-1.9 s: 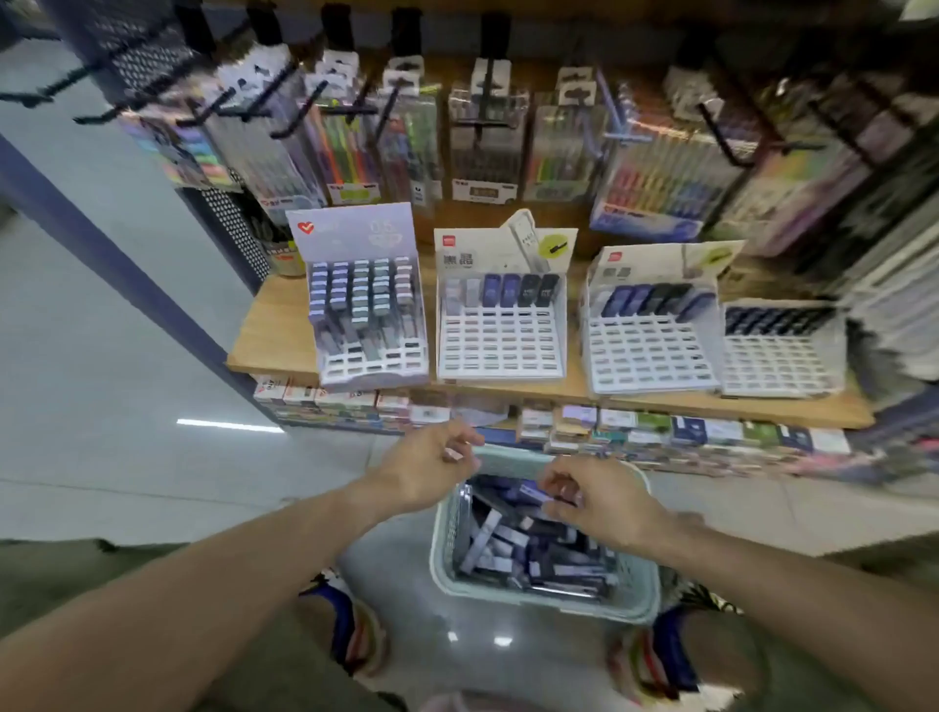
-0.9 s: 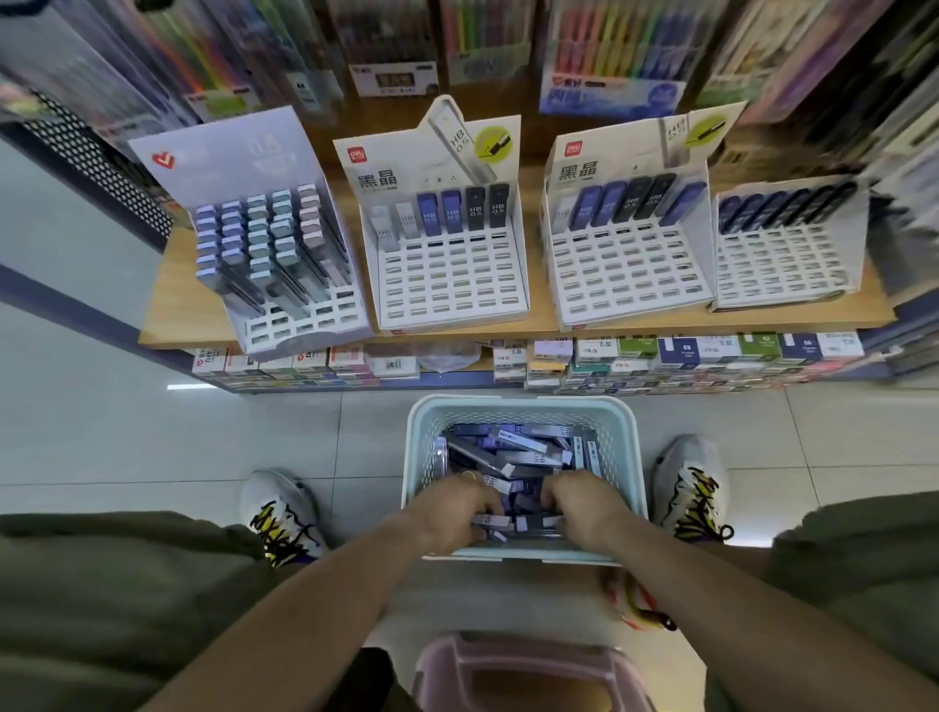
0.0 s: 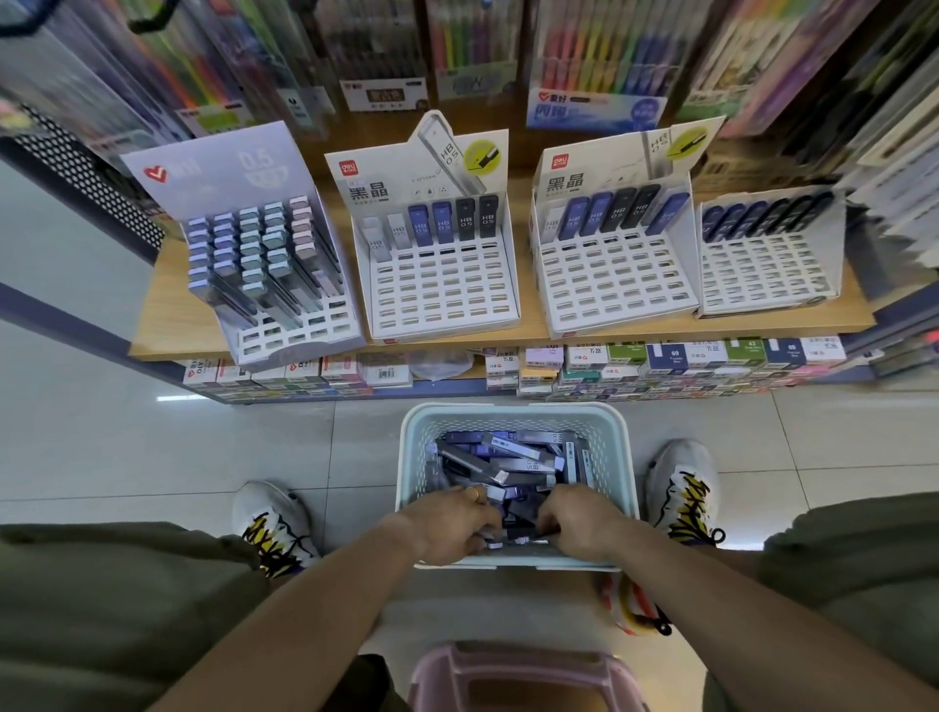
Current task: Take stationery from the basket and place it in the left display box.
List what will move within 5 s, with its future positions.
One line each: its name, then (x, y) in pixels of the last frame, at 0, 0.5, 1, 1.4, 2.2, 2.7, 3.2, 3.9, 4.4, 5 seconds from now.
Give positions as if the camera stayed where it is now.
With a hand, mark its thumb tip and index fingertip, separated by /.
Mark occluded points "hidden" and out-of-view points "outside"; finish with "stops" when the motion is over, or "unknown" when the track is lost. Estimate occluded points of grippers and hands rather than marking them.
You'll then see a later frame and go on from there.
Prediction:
lead refill case with purple cap: hidden (506, 502) (464, 461) (477, 453) (260, 283) (187, 319) (167, 340) (175, 340) (209, 313) (247, 340)
lead refill case with purple cap: hidden hidden hidden (518, 453) (299, 266) (195, 246) (181, 280) (196, 311) (184, 301) (184, 301)
lead refill case with pink cap: hidden hidden (500, 495) (501, 462) (290, 287) (227, 359) (210, 375) (218, 368) (246, 319) (294, 266)
left hand: (488, 533)/(499, 522) (506, 503)/(512, 498) (463, 426)/(477, 431) (504, 411)/(509, 427) (310, 244)/(327, 274) (218, 327)/(230, 331) (193, 348)/(214, 351) (208, 337)/(216, 331) (244, 298)/(259, 297) (226, 318)/(270, 308)
right hand: (560, 533)/(536, 527) (549, 541)/(526, 532) (536, 519)/(529, 521) (513, 471)/(499, 464) (301, 267)/(299, 160) (215, 201)/(220, 166) (192, 261)/(180, 241) (219, 286)/(220, 281) (235, 259)/(236, 238) (305, 243)/(293, 229)

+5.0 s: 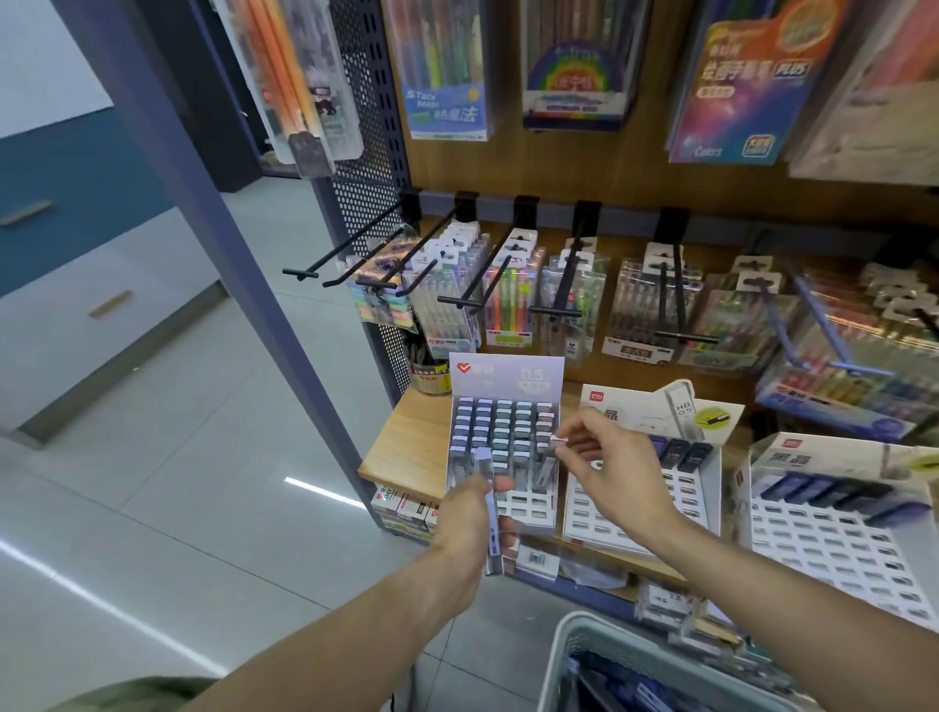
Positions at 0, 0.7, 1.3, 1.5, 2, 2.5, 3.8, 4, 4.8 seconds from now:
lead refill case with purple cap: (489, 511) (493, 513) (491, 515) (489, 515) (493, 513) (495, 507) (462, 479) (465, 481) (478, 471)
left hand: (478, 487)/(514, 491) (484, 492)/(502, 487) (484, 489)/(512, 489) (481, 489)/(510, 489) (489, 490)/(505, 486) (491, 493)/(501, 487) (434, 533)/(454, 473) (437, 525)/(453, 469) (619, 661)/(626, 632)
right hand: (559, 449)/(559, 439) (560, 450)/(559, 444) (544, 447)/(546, 443) (546, 456)/(547, 453) (547, 467)/(544, 463) (494, 460)/(493, 449) (469, 468)/(461, 464) (471, 482)/(450, 456) (684, 709)/(686, 692)

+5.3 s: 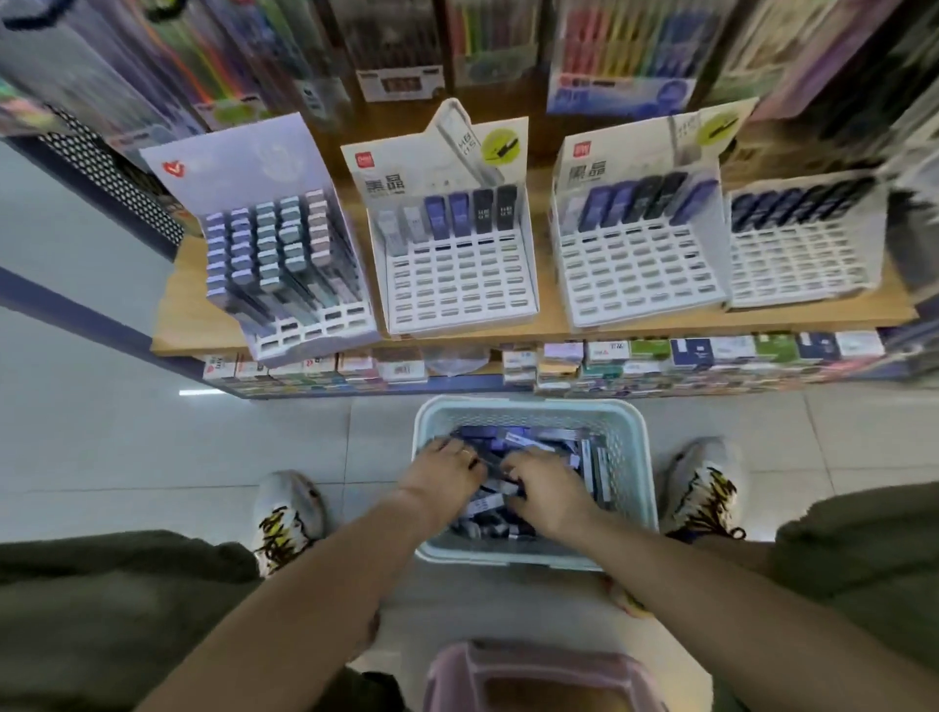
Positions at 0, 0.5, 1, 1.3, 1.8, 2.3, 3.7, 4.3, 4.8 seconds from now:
lead refill case with purple cap: hidden (483, 465) (470, 443) (480, 409) (343, 310) (309, 362) (310, 351) (311, 349) (315, 344)
lead refill case with pink cap: hidden hidden (514, 439) (507, 388) (381, 273) (307, 318) (342, 285) (350, 284) (338, 283)
left hand: (457, 485)/(472, 463) (456, 461)/(459, 454) (477, 462)/(477, 435) (494, 418)/(481, 402) (312, 272)/(329, 262) (260, 317)/(302, 322) (275, 331)/(284, 321) (276, 331)/(282, 321) (290, 339)/(279, 316)
right hand: (510, 494)/(505, 470) (502, 481)/(510, 468) (513, 445)/(513, 431) (498, 395)/(502, 377) (352, 262)/(342, 235) (232, 255)/(233, 207) (314, 263)/(309, 252) (334, 274)/(328, 266) (303, 263)/(282, 247)

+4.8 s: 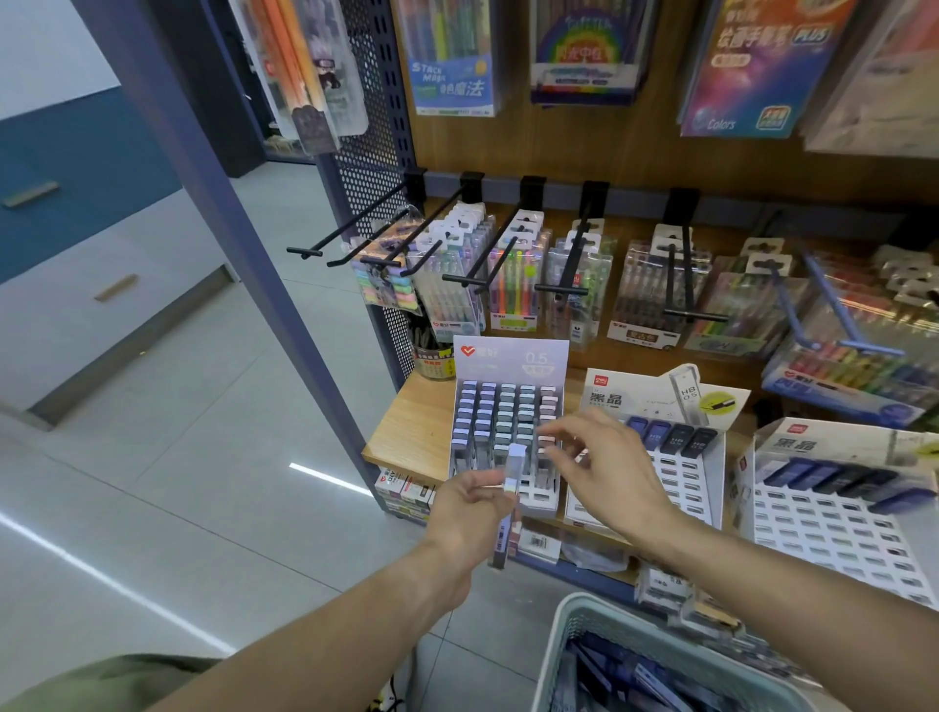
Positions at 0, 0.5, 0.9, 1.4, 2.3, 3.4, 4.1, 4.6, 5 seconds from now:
lead refill case with purple cap: (508, 504) (498, 474) (480, 456) stops
lead refill case with purple cap: hidden hidden hidden hidden hidden hidden (658, 690) (677, 593) (584, 499)
lead refill case with teal cap: hidden hidden hidden hidden hidden hidden outside (725, 590) (635, 523)
lead refill case with teal cap: hidden hidden hidden hidden hidden hidden outside (710, 589) (614, 515)
left hand: (512, 502)/(509, 481) (487, 497)/(485, 465) (451, 509)/(470, 446) (455, 505)/(478, 445) (477, 522)/(486, 428) outside/(679, 684) (675, 702)/(667, 710) (701, 591)/(698, 563) (611, 485)/(625, 457)
right hand: (548, 449)/(536, 431) (507, 446)/(505, 432) (488, 452)/(484, 445) (490, 453)/(481, 435) (694, 634)/(676, 569) outside outside (713, 604)/(699, 597) (628, 502)/(611, 492)

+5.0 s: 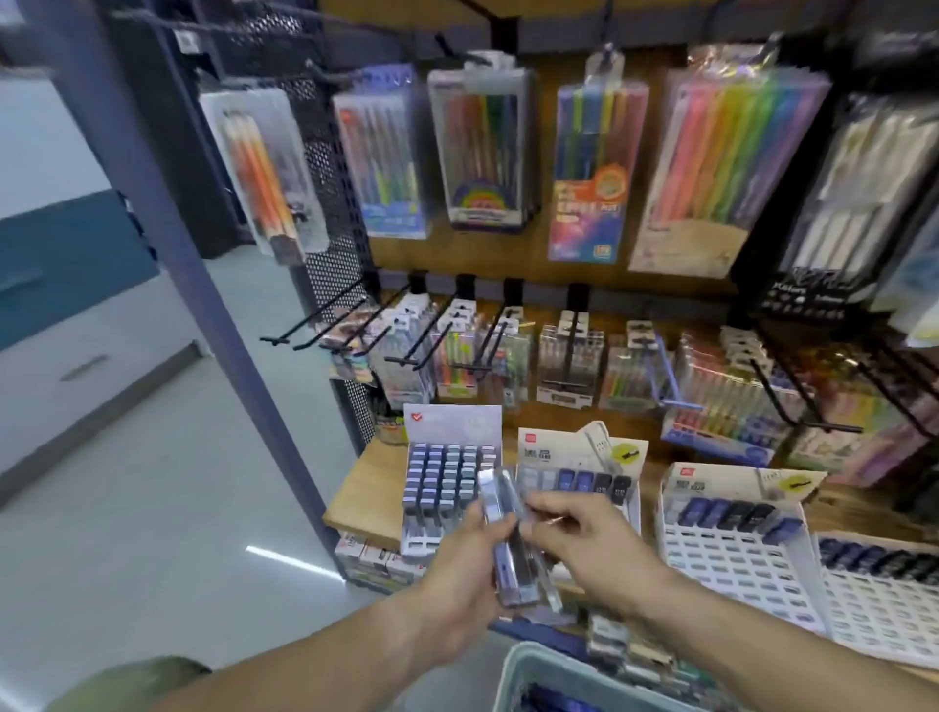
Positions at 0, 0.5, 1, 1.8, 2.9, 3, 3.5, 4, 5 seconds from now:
lead refill case with purple cap: (496, 531) (425, 501) (390, 528) (403, 538) (403, 543) (402, 542) (409, 525) (380, 499) (401, 550)
lead refill case with teal cap: (531, 546) (474, 500) (467, 511) (457, 509) (454, 509) (452, 506) (456, 507) hidden hidden
lead refill case with teal cap: (515, 540) (439, 535) (404, 555) (419, 574) (429, 568) (428, 567) (431, 552) (428, 516) (443, 514)
left hand: (515, 517)/(528, 495) (463, 489)/(467, 503) (429, 529)/(430, 540) (421, 563)/(434, 565) (432, 559)/(432, 561) (433, 555)/(434, 559) (425, 531)/(450, 546) (429, 514)/(429, 521) (401, 543)/(414, 537)
right hand: (524, 528)/(506, 519) (494, 521)/(468, 486) (472, 518)/(461, 493) (462, 505)/(459, 485) (465, 499)/(454, 485) (462, 503)/(458, 486) (461, 500)/(450, 491) (465, 518)/(460, 504) (451, 508)/(449, 498)

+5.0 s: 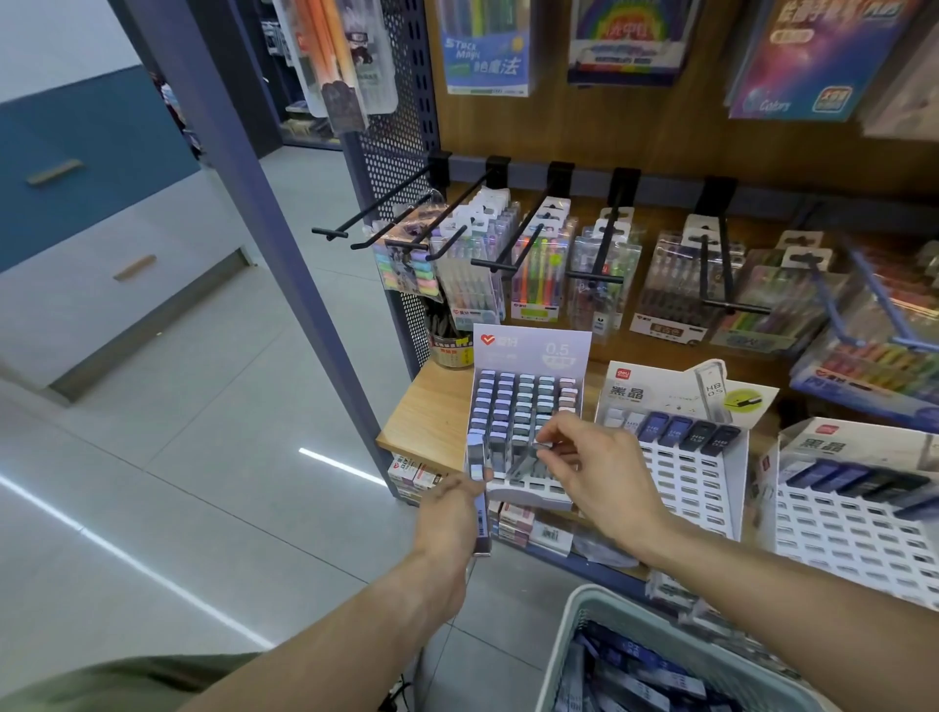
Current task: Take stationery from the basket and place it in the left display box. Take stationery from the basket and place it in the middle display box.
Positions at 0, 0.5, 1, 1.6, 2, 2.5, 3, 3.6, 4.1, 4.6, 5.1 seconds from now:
lead refill case with purple cap: (478, 493) (480, 495) (489, 495) (494, 476) (485, 461) (479, 458) (477, 461) (461, 448) stops
lead refill case with teal cap: (527, 458) (530, 464) (518, 457) hidden hidden hidden hidden (501, 452) stops
left hand: (476, 485)/(491, 480) (481, 492)/(488, 490) (495, 496)/(492, 476) (493, 494)/(493, 469) (459, 500)/(462, 448) (459, 510)/(482, 457) (466, 509)/(471, 459) (552, 515)/(560, 503) outside/(622, 703) outside outside/(662, 711)
right hand: (537, 453)/(536, 441) (541, 452)/(535, 447) (528, 440)/(519, 431) (510, 438)/(504, 420) (502, 446)/(498, 429) (486, 447)/(482, 442) (490, 465)/(476, 453) (596, 531)/(597, 504) outside outside outside

